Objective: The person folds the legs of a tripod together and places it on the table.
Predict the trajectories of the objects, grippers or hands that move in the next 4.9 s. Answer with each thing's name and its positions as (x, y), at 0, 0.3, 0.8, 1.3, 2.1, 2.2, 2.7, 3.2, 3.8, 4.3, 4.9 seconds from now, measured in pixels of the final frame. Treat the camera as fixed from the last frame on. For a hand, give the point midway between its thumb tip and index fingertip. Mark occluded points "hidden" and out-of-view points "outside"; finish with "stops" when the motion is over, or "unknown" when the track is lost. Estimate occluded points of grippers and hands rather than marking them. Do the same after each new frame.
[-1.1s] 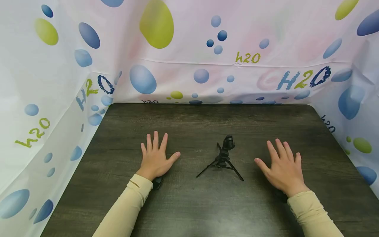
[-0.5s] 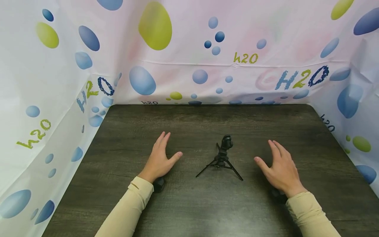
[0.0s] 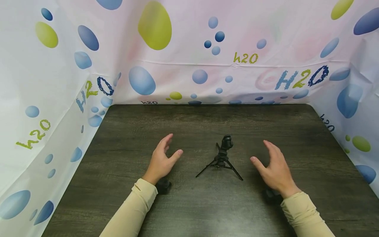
left hand: (176, 142) (179, 144) (185, 149) (192, 156) (199, 164) (200, 165) (203, 171) stops
right hand: (259, 149) (256, 150) (247, 151) (240, 151) (231, 150) (229, 149) (225, 147) (224, 149) stops

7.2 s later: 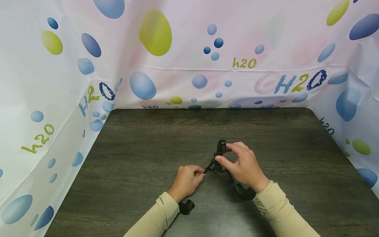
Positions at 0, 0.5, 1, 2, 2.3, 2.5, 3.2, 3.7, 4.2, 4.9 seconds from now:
left hand: (204, 175) (205, 174) (205, 174) (206, 172) (205, 171) (205, 171) (205, 171) (205, 171) (206, 170) (205, 167)

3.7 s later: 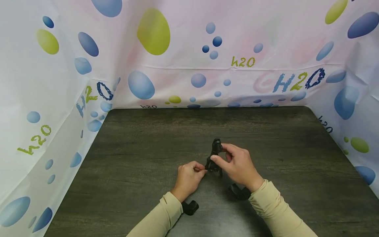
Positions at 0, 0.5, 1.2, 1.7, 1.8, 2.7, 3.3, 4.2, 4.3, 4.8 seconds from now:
small black tripod: (212, 161) (212, 161) (211, 156) (211, 154) stops
left hand: (205, 170) (205, 170) (204, 166) (203, 164) (203, 164) (203, 164) (203, 164) (203, 162) (202, 161) (203, 158)
right hand: (214, 153) (214, 153) (218, 150) (218, 165) (219, 166) (217, 165) (216, 165) (214, 168) (214, 168) (209, 171)

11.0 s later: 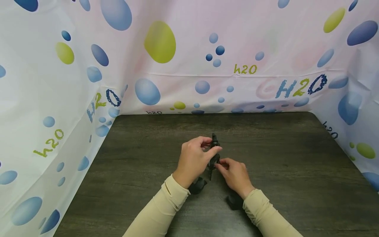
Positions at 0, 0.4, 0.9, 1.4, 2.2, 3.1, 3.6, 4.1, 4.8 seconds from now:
small black tripod: (215, 158) (215, 158) (214, 157) (211, 156) (209, 159) (205, 161) (205, 164) (205, 166) (203, 167)
left hand: (217, 145) (216, 145) (213, 144) (203, 143) (189, 149) (180, 154) (180, 158) (181, 162) (180, 165)

